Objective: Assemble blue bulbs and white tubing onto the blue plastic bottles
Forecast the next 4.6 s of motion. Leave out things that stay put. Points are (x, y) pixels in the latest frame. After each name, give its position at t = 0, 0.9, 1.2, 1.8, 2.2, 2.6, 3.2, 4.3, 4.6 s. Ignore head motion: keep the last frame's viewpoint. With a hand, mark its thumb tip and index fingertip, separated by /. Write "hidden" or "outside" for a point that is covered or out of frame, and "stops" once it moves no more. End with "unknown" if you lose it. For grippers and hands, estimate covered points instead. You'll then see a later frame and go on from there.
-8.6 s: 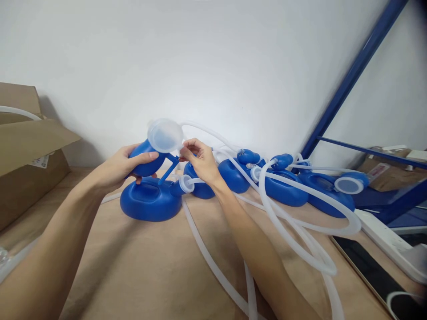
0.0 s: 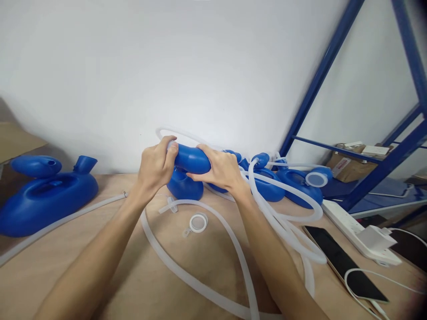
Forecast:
blue bulb funnel: (191, 159) (200, 158) (203, 154) (204, 159) (205, 162) (205, 169) (195, 164) (165, 163) (165, 163)
translucent round lid with strap: (171, 148) (167, 172) (166, 179) (149, 236) (131, 294) stops
white plastic ring: hidden (181, 155) (185, 147) (185, 156) (185, 163) (185, 170) (192, 218) stops
left hand: (174, 142)/(178, 138) (181, 161)/(182, 162) (187, 166)/(190, 166) (195, 182)/(191, 183) (193, 165)/(184, 171) (188, 182)/(177, 185) (190, 167)/(176, 154) (167, 162)/(164, 150) (166, 161)/(164, 151)
right hand: (187, 173)/(195, 146) (199, 173)/(202, 146) (200, 167)/(204, 147) (200, 169)/(205, 152) (205, 173)/(205, 151) (209, 180)/(204, 156) (197, 180)/(195, 151) (188, 168)/(187, 156) (189, 169)/(186, 158)

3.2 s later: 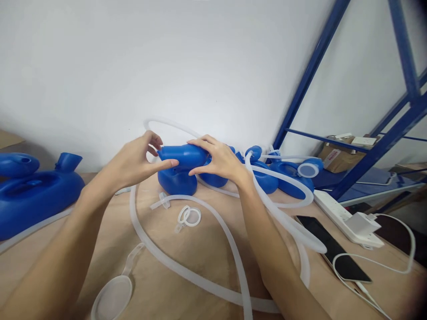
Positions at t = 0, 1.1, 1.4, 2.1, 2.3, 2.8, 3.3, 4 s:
blue bulb funnel: (184, 157) (150, 156) (151, 156) (152, 156) (154, 155) (162, 155) (164, 153) (162, 152)
left hand: (179, 160)/(165, 148) (152, 155)/(151, 144) (152, 155)/(151, 145) (151, 149)/(152, 147) (155, 149)/(153, 146) (163, 143)/(157, 146) (167, 141)/(160, 142) (160, 133)/(156, 140)
right hand: (188, 174)/(185, 144) (177, 162)/(176, 150) (178, 163)/(175, 152) (182, 164)/(180, 152) (185, 161)/(179, 150) (174, 161)/(181, 155) (177, 157)/(195, 160) (177, 158)/(181, 148)

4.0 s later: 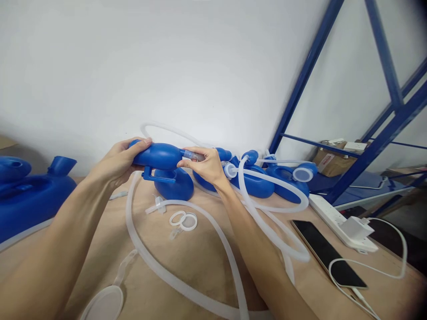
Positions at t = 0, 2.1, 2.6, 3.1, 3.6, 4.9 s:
blue bulb funnel: (157, 156) (175, 166) (178, 168) (177, 170) (180, 171) (175, 172)
translucent round lid with strap: (103, 304) outside (189, 237) (190, 241) stops
long white tubing: (161, 271) (157, 274) (157, 274) (131, 271) (122, 276) (92, 272)
left hand: (155, 138)/(152, 145) outside/(108, 319) (176, 218)/(170, 223) (162, 165)/(163, 166) (161, 156)/(158, 152) (154, 151)/(152, 154)
right hand: (172, 163)/(177, 152) (172, 180)/(181, 174) (177, 186)/(182, 177) (179, 188)/(185, 177) (181, 190)/(186, 179) (179, 192)/(181, 178)

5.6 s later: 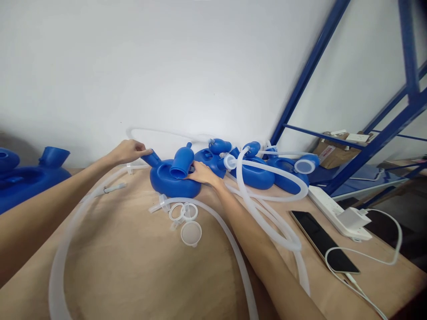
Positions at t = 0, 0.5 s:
long white tubing: (59, 267) (54, 279)
left hand: (153, 149)/(142, 157) (140, 154)/(123, 167)

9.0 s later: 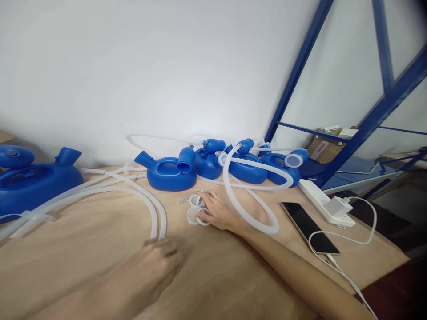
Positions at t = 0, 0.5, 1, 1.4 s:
blue plastic bottle with handle: (171, 176) (173, 176) (165, 171) (150, 167)
blue bulb funnel: (186, 159) (186, 159) (178, 151) (163, 146)
translucent round lid with strap: (193, 216) (193, 217) (185, 218) (178, 221)
white plastic ring: (203, 219) (205, 219) (204, 220) (207, 232)
left hand: (180, 247)/(176, 259) (172, 167)/(165, 156) (170, 165)/(161, 150) (156, 160)/(146, 149)
right hand: (193, 214)/(193, 194) (200, 208)/(187, 201) (194, 215)/(183, 210) (185, 213)/(170, 204)

